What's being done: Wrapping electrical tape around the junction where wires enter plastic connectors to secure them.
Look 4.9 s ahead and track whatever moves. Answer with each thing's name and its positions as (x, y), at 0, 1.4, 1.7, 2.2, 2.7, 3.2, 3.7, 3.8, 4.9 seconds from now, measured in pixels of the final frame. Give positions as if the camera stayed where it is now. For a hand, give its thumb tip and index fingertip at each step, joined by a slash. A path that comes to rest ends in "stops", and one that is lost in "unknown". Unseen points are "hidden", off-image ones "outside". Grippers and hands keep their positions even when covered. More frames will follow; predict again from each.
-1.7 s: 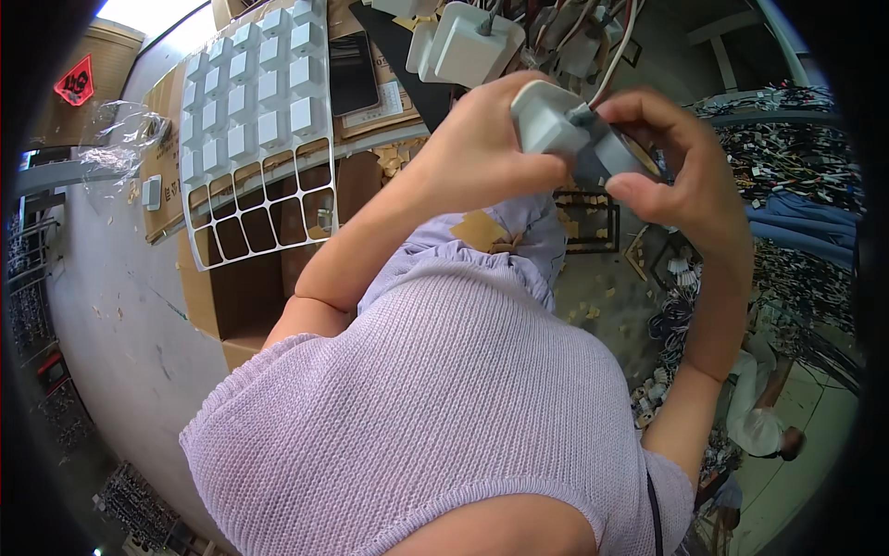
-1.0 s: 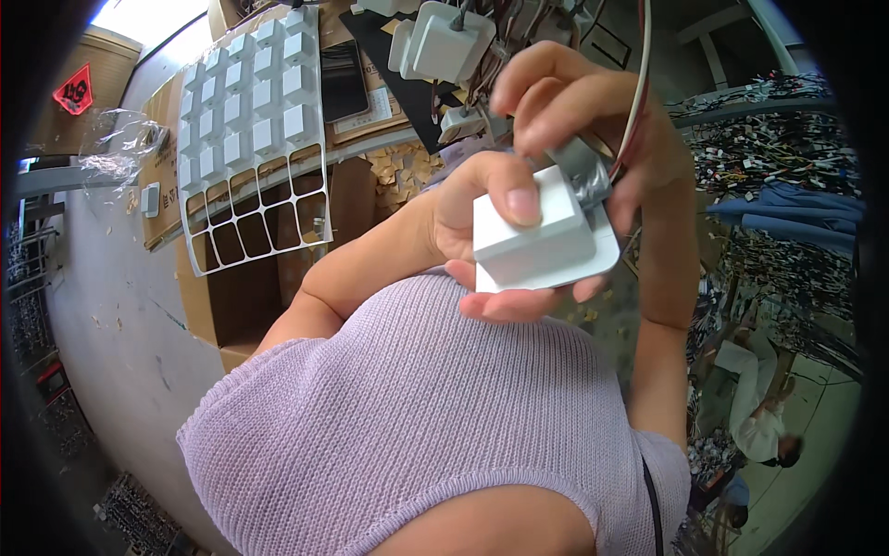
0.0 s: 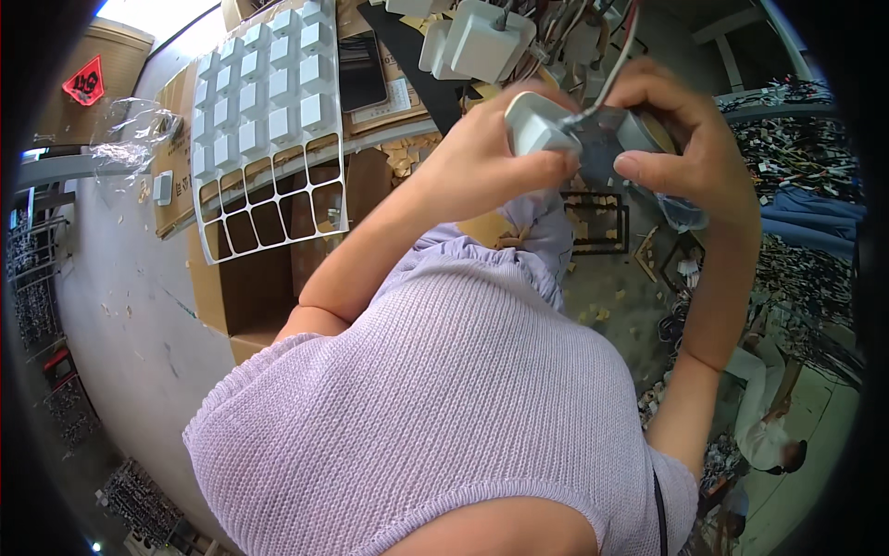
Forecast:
gray electrical tape roll: (642, 142) hidden hidden (707, 242) (650, 222) (501, 92) (613, 92) (643, 110) (591, 174)
white plastic wired connector: (542, 128) (510, 168) (489, 242) (517, 110) (517, 110) hidden hidden hidden hidden
white plastic wired connector: (486, 42) (486, 42) (486, 42) (486, 42) (460, 4) (431, 7) (530, 177) (537, 167) (563, 108)
left hand: (575, 171)/(570, 136) (558, 178)/(546, 167) (530, 285)/(540, 272) outside outside (442, 14)/outside (527, 220)/(603, 144) (564, 220)/(616, 141) (590, 170)/(595, 92)
right hand: (618, 170)/(608, 115) (584, 172)/(594, 156) (590, 278)/(591, 279) (770, 220)/(728, 260) (698, 188)/(644, 247) (528, 6)/outside (626, 68)/(593, 48) (652, 114)/(628, 70) (633, 301)/(620, 75)

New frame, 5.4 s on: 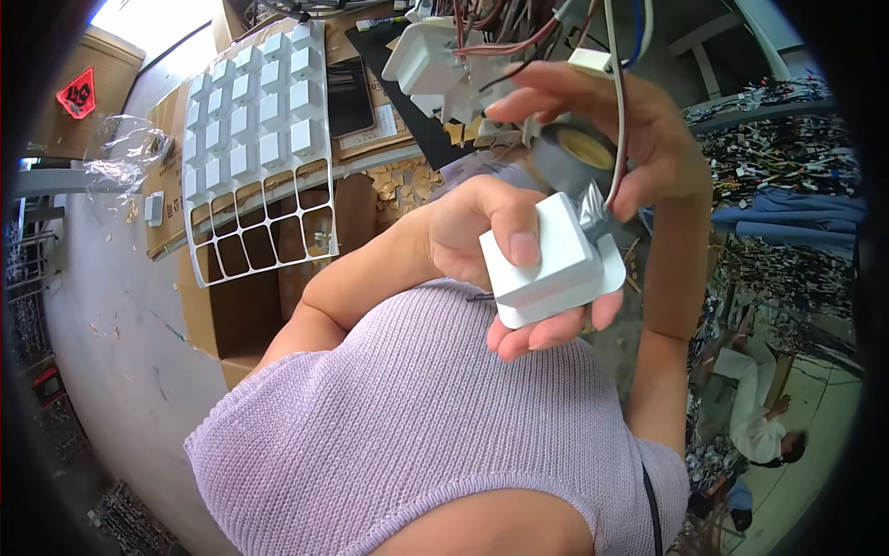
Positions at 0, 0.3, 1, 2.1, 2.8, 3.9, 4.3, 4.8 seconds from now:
gray electrical tape roll: (575, 156) (558, 143) (611, 160) (604, 159) (609, 158) (580, 127) (583, 183) (575, 185)
white plastic wired connector: (550, 261) (544, 250) (530, 163) (533, 151) (533, 160) (525, 206) (502, 210) (463, 234)
left hand: (513, 232)/(599, 321) (523, 229)/(600, 313) (541, 207)/(562, 193) (547, 199)/(564, 165) (546, 203)/(555, 154) (559, 164)/(573, 167) (534, 153)/(545, 166) (519, 195)/(526, 205)
right hand: (616, 223)/(534, 82) (594, 193)/(573, 174) (600, 172)/(579, 138) (622, 160)/(583, 138) (620, 183)/(586, 142) (558, 128)/(560, 78) (643, 219)/(589, 156) (541, 202)/(546, 169)

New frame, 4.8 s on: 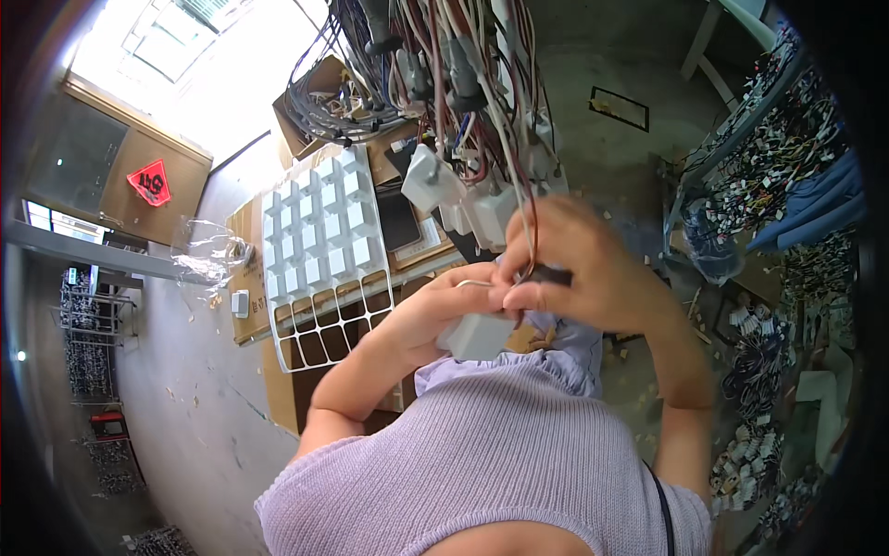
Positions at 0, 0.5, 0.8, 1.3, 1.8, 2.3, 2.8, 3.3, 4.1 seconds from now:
gray electrical tape roll: (547, 277) (721, 312) (445, 237) (583, 186) (582, 210) (448, 333) hidden hidden (582, 260)
bundle of wire harnesses: (465, 90) (465, 90) (413, 83) (398, 111) (397, 146) (405, 157) (411, 147) (410, 138) (403, 147)
left hand: (502, 295)/(515, 300) (370, 363)/(379, 351) (399, 133)/(347, 77) (322, 133)/(355, 88) (309, 157)/(363, 88) (321, 150)/(362, 99) (302, 159)/(357, 124) (294, 156)/(352, 130) (310, 156)/(367, 103)
right hand: (521, 297)/(521, 269) (706, 274)/(683, 292) (435, 249)/(440, 246) (577, 154)/(572, 158) (570, 177)/(565, 182) (429, 354)/(434, 350) (450, 320)/(456, 317) (496, 273)/(500, 273) (584, 221)/(578, 226)

